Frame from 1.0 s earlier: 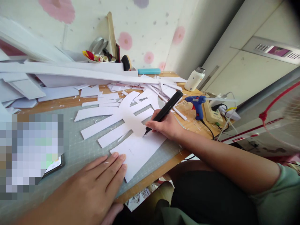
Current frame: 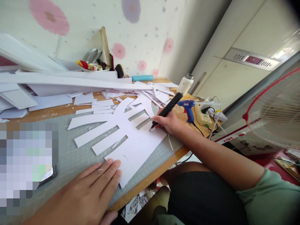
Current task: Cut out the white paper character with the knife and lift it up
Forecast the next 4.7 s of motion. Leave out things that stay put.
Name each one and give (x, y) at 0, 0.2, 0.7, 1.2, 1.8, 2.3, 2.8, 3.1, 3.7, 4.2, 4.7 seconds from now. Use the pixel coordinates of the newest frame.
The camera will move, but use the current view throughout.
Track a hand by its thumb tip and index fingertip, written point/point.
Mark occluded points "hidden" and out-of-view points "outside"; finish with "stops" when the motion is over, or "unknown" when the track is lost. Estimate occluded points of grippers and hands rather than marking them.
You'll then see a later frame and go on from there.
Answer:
black utility knife: (167, 110) (175, 108) (174, 151) (158, 162) (157, 164) (157, 161) (156, 165) (161, 172) (164, 168) (163, 157) (167, 146)
right hand: (151, 118)/(157, 118) (157, 113)/(164, 115) (140, 151)/(153, 151) (130, 158)/(134, 153) (130, 158)/(133, 154) (130, 157)/(133, 153) (129, 160)/(132, 160) (132, 166)/(132, 165) (135, 166)/(137, 164) (139, 158)/(141, 155) (147, 146)/(146, 140)

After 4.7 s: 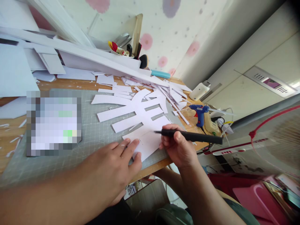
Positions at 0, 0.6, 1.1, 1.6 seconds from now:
black utility knife: (188, 136) (178, 128) (177, 128) (176, 127)
right hand: (171, 132)/(165, 128) (150, 132)/(155, 137) (149, 132)/(155, 138) (148, 130)/(154, 137)

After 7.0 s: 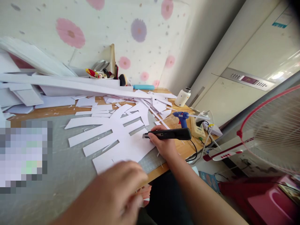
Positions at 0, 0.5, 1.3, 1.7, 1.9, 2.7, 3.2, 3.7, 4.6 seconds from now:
black utility knife: (167, 134) (165, 140) (170, 142) (169, 142) (170, 142) (172, 131) (166, 126) (165, 126) (169, 130)
left hand: (142, 203)/(146, 181) (146, 196)/(148, 167) (144, 206)/(147, 165) (144, 198)/(146, 165) (143, 197)/(146, 164) (149, 189)/(147, 163) (150, 188)/(147, 163) (151, 188)/(147, 164) (145, 187)/(147, 165)
right hand: (149, 134)/(151, 132) (146, 138)/(148, 136) (152, 141)/(153, 142) (151, 141)/(149, 139) (151, 142)/(150, 141) (152, 129)/(155, 132) (150, 126)/(155, 133) (149, 128)/(154, 133) (149, 130)/(155, 137)

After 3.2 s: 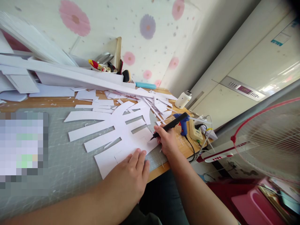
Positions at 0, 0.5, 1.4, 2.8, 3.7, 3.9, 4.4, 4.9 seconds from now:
black utility knife: (169, 126) (168, 126) (174, 131) (169, 136) (173, 140) (172, 136) (166, 126) (167, 134)
left hand: (150, 187)/(148, 162) (151, 187)/(148, 163) (146, 186)/(147, 163) (146, 189)/(148, 165) (143, 182)/(148, 162) (142, 181)/(147, 162) (142, 184)/(147, 162) (115, 171)/(121, 149)
right hand: (154, 126)/(158, 133) (152, 127)/(156, 133) (153, 129)/(158, 136) (150, 134)/(150, 133) (153, 139)/(154, 138) (153, 139)/(154, 137) (153, 137)/(152, 135) unknown

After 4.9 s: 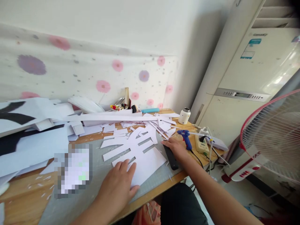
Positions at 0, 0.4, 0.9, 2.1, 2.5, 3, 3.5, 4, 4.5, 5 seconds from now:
black utility knife: (169, 149) (171, 155) stops
white paper character cutout: (135, 149) (138, 153) (132, 130) (128, 119) (129, 119) (132, 119) (134, 122) (126, 126) (123, 128) (126, 124)
small rectangular white paper offcut: hidden hidden hidden (122, 137) (123, 138) (126, 138) (130, 141) (123, 146) hidden hidden
left hand: (134, 183)/(137, 165) (132, 186)/(132, 167) (115, 166)/(121, 154) (122, 142)/(121, 138) (122, 143)/(121, 136) (125, 144)/(123, 135) (129, 152)/(131, 144) (125, 162)/(126, 141) unknown

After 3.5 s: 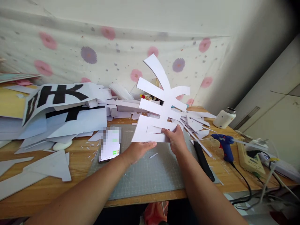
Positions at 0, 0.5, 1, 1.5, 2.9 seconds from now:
white paper character cutout: (165, 112) (157, 114) (152, 116) (155, 113) (174, 107)
small rectangular white paper offcut: (157, 131) (152, 134) hidden hidden (146, 139)
left hand: (158, 142)/(159, 134) (154, 151)/(155, 130) unknown
right hand: (162, 129)/(168, 123) (162, 132)/(164, 124) (159, 134)/(159, 127) (162, 131)/(164, 125) (175, 125)/(179, 120)

